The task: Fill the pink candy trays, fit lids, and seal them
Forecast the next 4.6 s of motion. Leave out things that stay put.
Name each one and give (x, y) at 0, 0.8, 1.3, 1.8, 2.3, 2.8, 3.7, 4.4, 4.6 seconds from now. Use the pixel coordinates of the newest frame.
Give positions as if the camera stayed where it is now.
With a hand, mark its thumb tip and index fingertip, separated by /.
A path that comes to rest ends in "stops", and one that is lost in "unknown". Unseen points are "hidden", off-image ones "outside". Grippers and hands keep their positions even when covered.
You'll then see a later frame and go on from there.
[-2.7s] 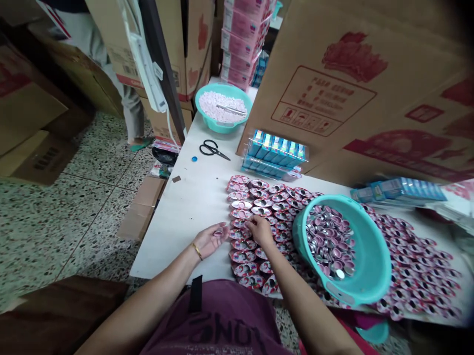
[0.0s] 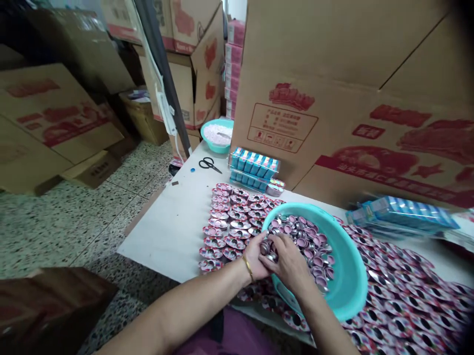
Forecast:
handful of pink and silver lids: (267, 248) (186, 247) (179, 243) (182, 248) (180, 242) (182, 247) (178, 251) (192, 261) (186, 256)
left hand: (267, 230)/(276, 239) (190, 240)/(195, 238) (182, 237)/(184, 232) (186, 241)/(189, 236) (183, 238)/(185, 234) (188, 239)/(191, 238) (183, 244)/(184, 244) (198, 252)/(199, 255) (193, 248)/(192, 252)
right hand: (263, 254)/(265, 239) (191, 244)/(188, 238) (212, 249)/(214, 245) (206, 247)/(209, 241) (216, 239)/(219, 236) (206, 238)/(209, 233) (214, 259)/(218, 252) (198, 259)/(197, 254) (211, 264)/(210, 263)

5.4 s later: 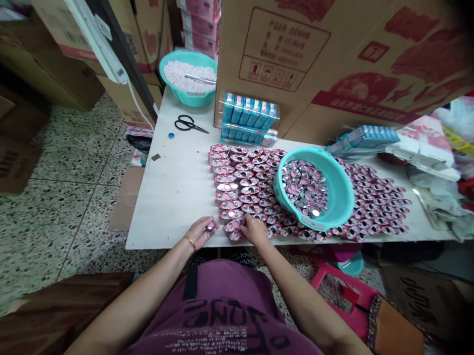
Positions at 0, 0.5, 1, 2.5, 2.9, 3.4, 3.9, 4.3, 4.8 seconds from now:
handful of pink and silver lids: (210, 227) (216, 226) (230, 229) (241, 224) (242, 226) (231, 220) (232, 217) (223, 219) (221, 218)
left hand: (214, 216)/(213, 219) (220, 217)/(219, 220) (239, 220)/(238, 220) (246, 219)/(245, 218) (246, 220)/(245, 217) (234, 211)/(234, 212) (234, 210)/(235, 211) (225, 209)/(225, 212) (228, 207)/(230, 206)
right hand: (240, 224)/(243, 218) (261, 224)/(261, 224) (263, 227)/(264, 222) (249, 228)/(244, 224) (255, 222)/(252, 221) (261, 214)/(261, 209) (242, 212)/(242, 211) (257, 205)/(258, 205) (245, 204)/(246, 200)

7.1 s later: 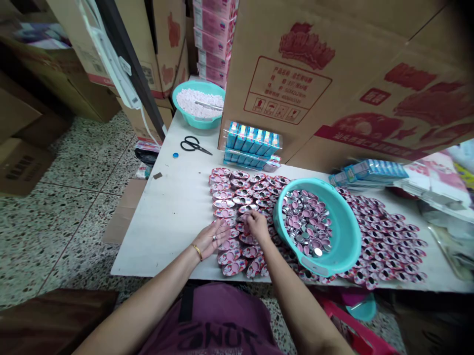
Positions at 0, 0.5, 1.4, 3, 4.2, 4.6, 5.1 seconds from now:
teal basin of pink and silver lids: (318, 227) (318, 227) (318, 227) (283, 221) (158, 226) stops
handful of pink and silver lids: hidden hidden hidden hidden hidden (171, 231) (226, 235)
left hand: (221, 221)/(226, 223) (210, 220)/(218, 222) (200, 206)/(211, 208) (230, 240)/(230, 230) (148, 211)/(151, 214) (174, 221)/(176, 223) (227, 226)/(231, 226)
right hand: (244, 216)/(241, 214) (249, 208)/(253, 202) (239, 201)/(239, 202) (304, 209)/(299, 206) (231, 266)/(228, 257) (184, 236)/(181, 220) (260, 220)/(255, 219)

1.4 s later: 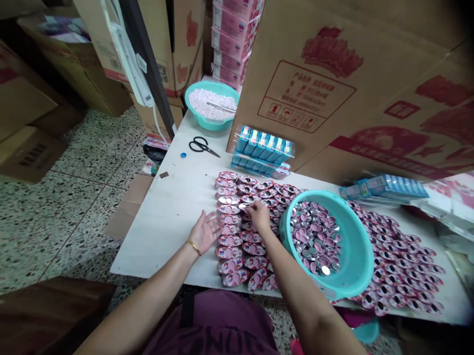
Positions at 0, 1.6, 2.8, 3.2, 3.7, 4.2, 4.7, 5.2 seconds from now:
teal basin of pink and silver lids: (327, 245) (293, 237) (161, 228) stops
handful of pink and silver lids: hidden hidden hidden (175, 236) (230, 245) (231, 246) (230, 215) (236, 217)
left hand: (206, 212)/(217, 214) (237, 254)/(236, 242) (152, 213)/(155, 216) (178, 226)/(180, 228) (232, 236)/(236, 236) (235, 235)/(235, 229) (232, 208)/(233, 204) (243, 209)/(245, 201)
right hand: (245, 209)/(245, 209) (317, 227)/(311, 222) (233, 279)/(231, 269) (188, 244)/(186, 227) (266, 232)/(261, 230) (259, 200)/(256, 200) (252, 198)/(253, 190) (249, 201)/(244, 201)

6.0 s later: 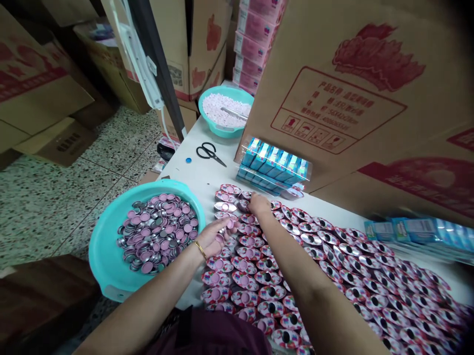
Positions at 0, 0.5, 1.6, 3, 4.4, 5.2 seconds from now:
handful of pink and silver lids: (224, 232) (225, 228) (227, 231) (240, 228) (232, 269) hidden
left hand: (231, 221)/(234, 219) (228, 215)/(229, 215) (236, 225)/(238, 212) (246, 216)/(250, 215) (241, 273)/(239, 266) (253, 255)/(252, 255)
right hand: (251, 203)/(251, 199) (234, 213)/(232, 212) (237, 220)/(235, 219) (259, 213)/(256, 205) (273, 216)/(275, 206) (276, 233)/(277, 236)

